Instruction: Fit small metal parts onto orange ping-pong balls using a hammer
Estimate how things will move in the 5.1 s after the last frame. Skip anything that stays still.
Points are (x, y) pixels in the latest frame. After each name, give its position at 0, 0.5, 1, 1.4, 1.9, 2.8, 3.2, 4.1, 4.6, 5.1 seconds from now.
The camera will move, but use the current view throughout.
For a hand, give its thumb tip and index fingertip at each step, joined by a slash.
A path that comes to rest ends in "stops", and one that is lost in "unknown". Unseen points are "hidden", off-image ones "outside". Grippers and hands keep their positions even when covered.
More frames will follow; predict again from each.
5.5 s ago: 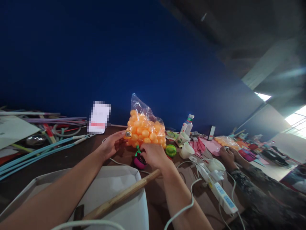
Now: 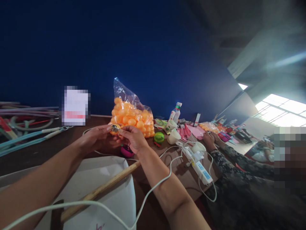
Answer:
orange ball with shiny metal cap: (114, 130) (111, 127) (109, 125) (110, 126) (110, 126) (105, 122) stops
wooden-handled hammer: (99, 190) (98, 191) (105, 190) (105, 189) (104, 183) (124, 129) stops
left hand: (113, 131)/(120, 130) (106, 126)/(112, 124) (107, 124)/(112, 124) (107, 124)/(112, 124) (107, 124)/(111, 124) (101, 122)/(105, 120) stops
right hand: (117, 130)/(120, 132) (101, 198)/(97, 185) (99, 206)/(100, 196) (100, 205)/(100, 195) (100, 197)/(101, 191) (125, 132)/(124, 132) stops

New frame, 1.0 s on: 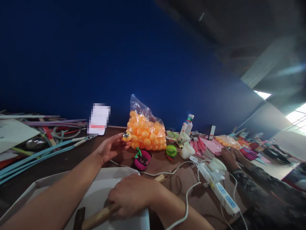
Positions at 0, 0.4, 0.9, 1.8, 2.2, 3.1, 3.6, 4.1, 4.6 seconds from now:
wooden-handled hammer: (120, 203) (119, 203) (118, 196) (140, 141) stops
left hand: (124, 135)/(128, 136) (124, 135)/(128, 136) (124, 136)/(128, 136) (119, 133)/(122, 132) stops
right hand: (114, 220)/(114, 209) (114, 220)/(114, 208) (115, 210)/(116, 204) (140, 144)/(139, 144) stops

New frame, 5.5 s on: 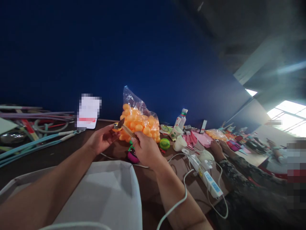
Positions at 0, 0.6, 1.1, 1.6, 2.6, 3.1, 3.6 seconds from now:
wooden-handled hammer: (133, 135) (124, 173) (113, 197) stops
right hand: (134, 139)/(133, 138) (119, 182)/(113, 178) (124, 161)/(124, 162) (138, 150)/(137, 152) (136, 154)/(136, 153) stops

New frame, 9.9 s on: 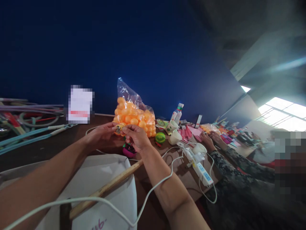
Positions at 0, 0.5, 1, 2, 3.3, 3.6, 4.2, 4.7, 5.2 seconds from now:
orange ball with shiny metal cap: (119, 130) (118, 130) (118, 131) (115, 124) (109, 119) stops
wooden-handled hammer: (105, 190) (105, 190) (105, 190) (108, 187) (128, 127) stops
left hand: (117, 129)/(121, 127) (117, 129)/(120, 128) (117, 130)/(120, 129) (112, 123)/(115, 122) (105, 119)/(108, 118) stops
right hand: (122, 128)/(124, 130) (122, 128)/(124, 130) (121, 129)/(124, 131) (110, 197)/(109, 187) (129, 129)/(129, 136) stops

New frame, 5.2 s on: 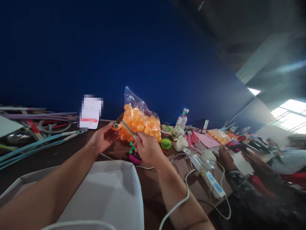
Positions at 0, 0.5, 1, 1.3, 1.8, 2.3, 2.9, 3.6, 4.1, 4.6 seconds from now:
wooden-handled hammer: (134, 134) (134, 134) (133, 137) (125, 160) (121, 184) (122, 191) stops
right hand: (135, 137)/(135, 143) (135, 137)/(135, 143) (134, 138)/(134, 144) (122, 165)/(121, 163) (115, 196)/(116, 191) (120, 171)/(122, 170) (140, 149)/(138, 152) (137, 154)/(136, 154) stops

